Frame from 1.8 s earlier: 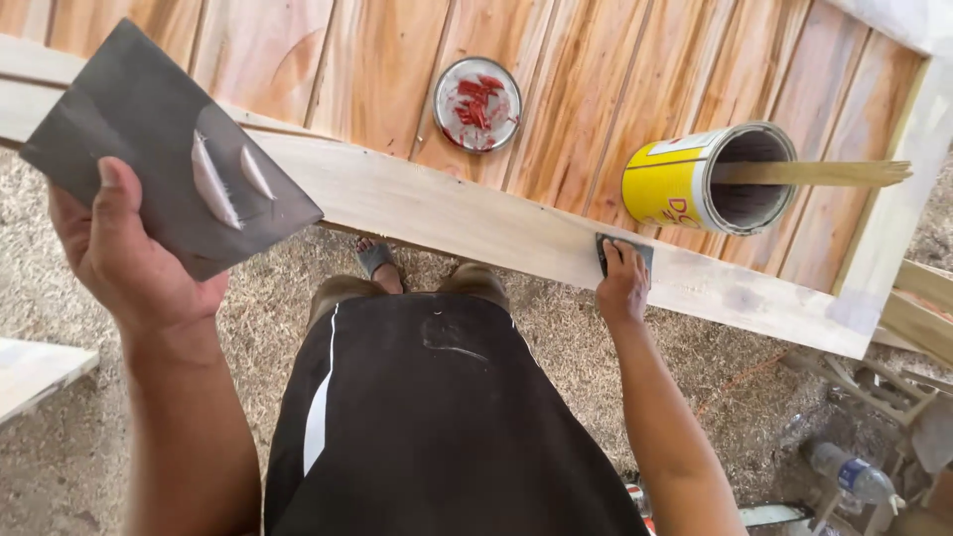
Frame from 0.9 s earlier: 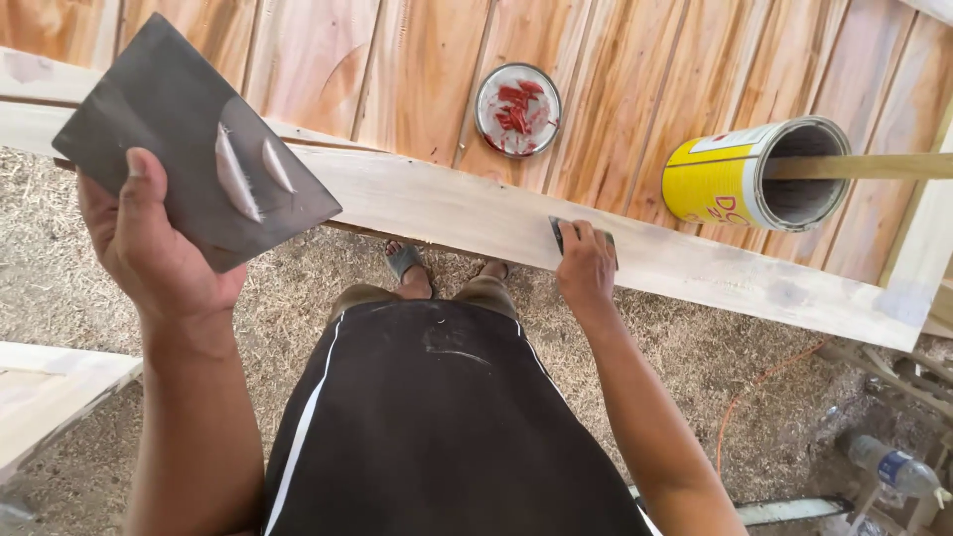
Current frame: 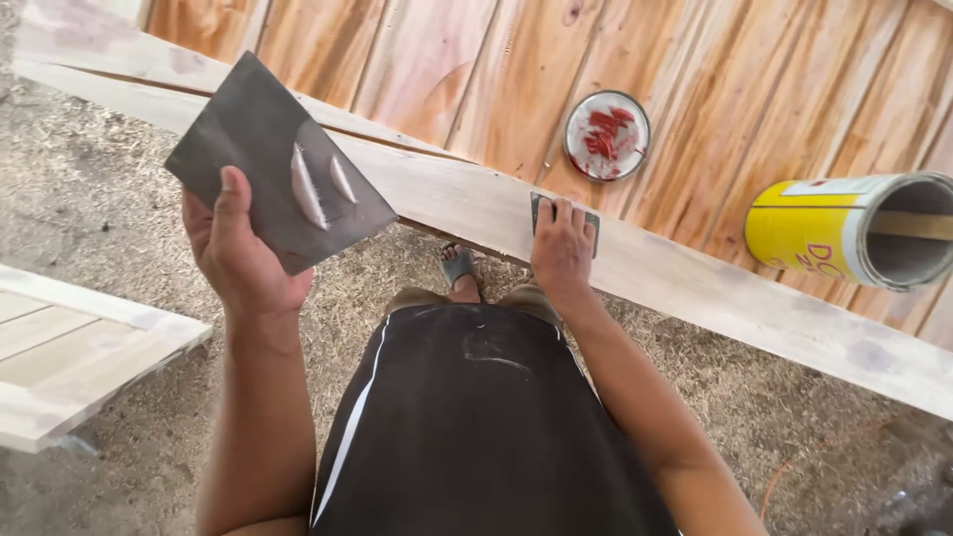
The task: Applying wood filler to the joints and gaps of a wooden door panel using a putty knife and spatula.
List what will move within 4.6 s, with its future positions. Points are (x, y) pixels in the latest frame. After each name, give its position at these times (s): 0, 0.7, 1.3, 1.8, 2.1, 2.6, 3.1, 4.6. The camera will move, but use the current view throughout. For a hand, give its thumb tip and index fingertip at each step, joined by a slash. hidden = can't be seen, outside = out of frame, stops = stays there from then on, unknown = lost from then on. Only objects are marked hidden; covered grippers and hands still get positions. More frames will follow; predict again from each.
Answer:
large gray metal spatula plate: (277, 167) (324, 127) outside outside outside outside outside (389, 5)
small dark putty scraper: (566, 222) (549, 211) (511, 226) (462, 182) (493, 186) (498, 188) (531, 199) (402, 119)
left hand: (229, 168)/(217, 130) (280, 124)/(274, 86) outside outside outside outside outside outside
right hand: (543, 226)/(546, 200) (523, 212)/(529, 188) (512, 239)/(515, 215) (463, 200)/(474, 169) (476, 198)/(477, 166) (479, 199)/(482, 168) (519, 206)/(533, 188) (431, 118)/(379, 56)

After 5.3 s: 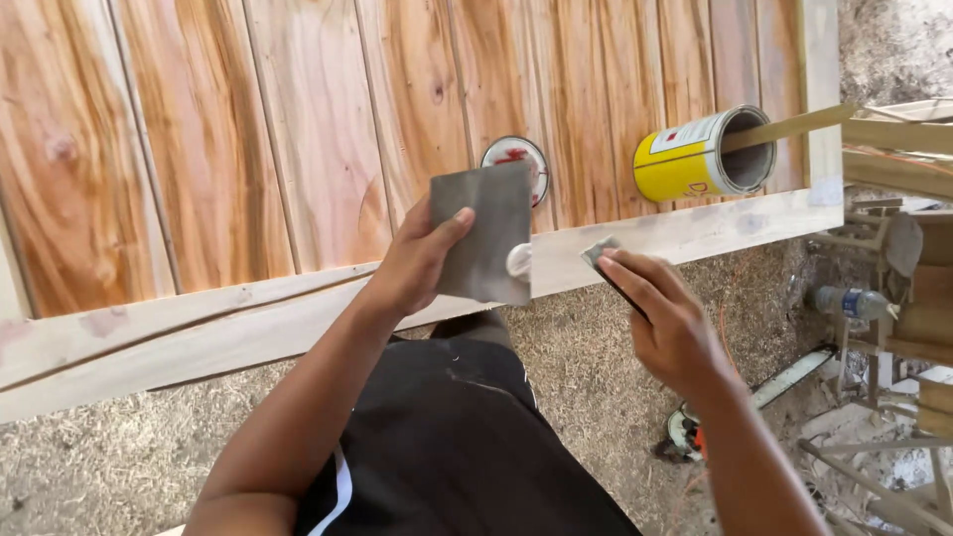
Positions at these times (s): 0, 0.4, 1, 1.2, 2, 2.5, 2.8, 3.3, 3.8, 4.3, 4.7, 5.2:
large gray metal spatula plate: (482, 232) (571, 140) (506, 136) (538, 184) (665, 237) (654, 176) (672, 194) (642, 128) (605, 180) (569, 197) (564, 197) (600, 175)
small dark putty scraper: (615, 274) (673, 140) outside outside (711, 99) (715, 85) (686, 14) (667, 47) (648, 80) (659, 173) (636, 75) (655, 192)
yellow filler can with wooden stir stick: (704, 156) (704, 156) (704, 156) (704, 156) (694, 178) (692, 103) (698, 106) (684, 50) (670, 7) stops
left hand: (465, 213)/(475, 193) (560, 135)/(563, 122) (489, 128)/(480, 110) (522, 174)/(515, 164) (656, 235)/(667, 219) (643, 183)/(651, 161) (659, 193)/(674, 180) (632, 127)/(630, 103) (606, 169)/(574, 145) (560, 185)/(533, 160) (550, 184)/(539, 158) (588, 157)/(580, 140)
right hand: (637, 299)/(609, 253) (665, 187)/(635, 170) outside outside (706, 115)/(692, 104) (734, 100)/(711, 85) (705, 20)/(683, 13) (721, 74)/(705, 72) (667, 88)/(644, 80) (661, 181)/(644, 175) (655, 81)/(631, 71) (654, 201)/(640, 196)

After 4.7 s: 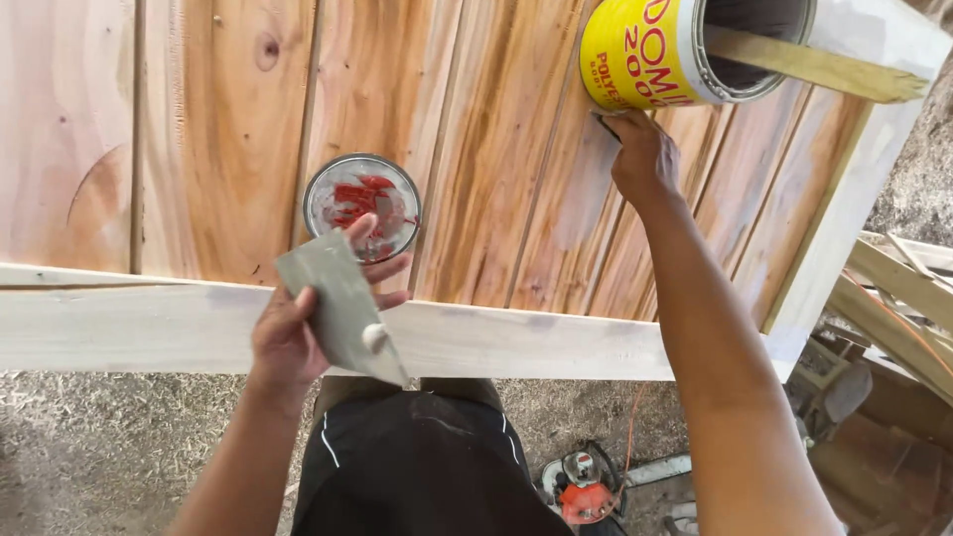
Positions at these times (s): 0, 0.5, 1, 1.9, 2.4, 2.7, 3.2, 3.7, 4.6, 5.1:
large gray metal spatula plate: (343, 305) (415, 290) (359, 363) (513, 458) (490, 497) (482, 492) (495, 471) (478, 416) (380, 489) (391, 498)
small dark putty scraper: (608, 125) (571, 288) (563, 227) (572, 248) (605, 172) (534, 269) (546, 282) (536, 308) (501, 303) (484, 287)
left hand: (303, 287)/(345, 219) (385, 267)/(428, 213) (329, 362)/(357, 291) (493, 465)/(489, 411) (474, 513)/(466, 456) (465, 508)/(455, 456) (472, 485)/(462, 444) (457, 427)/(461, 406) (365, 507)/(362, 493) (379, 518)/(366, 507)
right hand: (629, 144)/(604, 117) (565, 299)/(552, 284) (568, 258)/(539, 256) (570, 261)/(549, 272) (597, 178)/(579, 168) (557, 276)/(537, 258) (555, 296)/(530, 302) (551, 310)/(527, 300) (501, 317)/(480, 322) (490, 296)/(467, 302)

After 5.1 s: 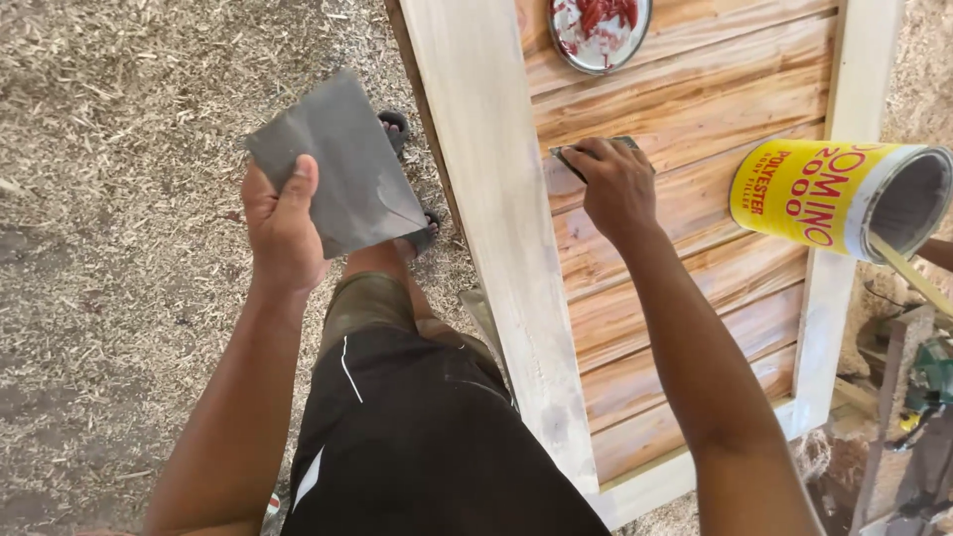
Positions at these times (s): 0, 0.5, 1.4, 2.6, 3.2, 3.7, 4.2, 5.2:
large gray metal spatula plate: (337, 167) (324, 148) (430, 135) outside outside outside outside outside
small dark putty scraper: (599, 155) (618, 147) (663, 190) (670, 77) (739, 151) (838, 47) (745, 73) (719, 140)
left hand: (301, 162)/(303, 137) (287, 145)/(289, 115) (401, 115)/(406, 77) outside outside outside outside outside
right hand: (591, 167)/(565, 153) (603, 158)/(580, 143) (668, 202)/(659, 172) (672, 93)/(672, 84) (760, 142)/(769, 151) (843, 61)/(839, 44) (747, 98)/(752, 67) (728, 132)/(738, 123)

